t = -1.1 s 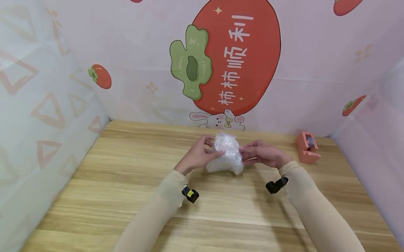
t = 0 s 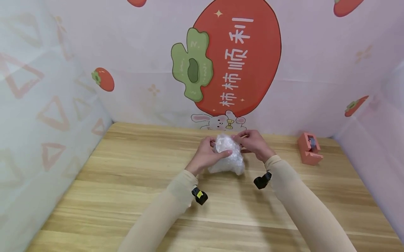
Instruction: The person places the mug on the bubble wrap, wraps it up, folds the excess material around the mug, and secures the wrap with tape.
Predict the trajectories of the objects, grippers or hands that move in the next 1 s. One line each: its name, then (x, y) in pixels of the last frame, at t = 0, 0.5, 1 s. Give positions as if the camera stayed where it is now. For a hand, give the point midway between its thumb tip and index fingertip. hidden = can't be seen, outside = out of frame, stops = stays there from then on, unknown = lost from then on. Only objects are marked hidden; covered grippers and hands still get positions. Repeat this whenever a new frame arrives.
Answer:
right hand: (231, 139) (232, 139) (234, 151)

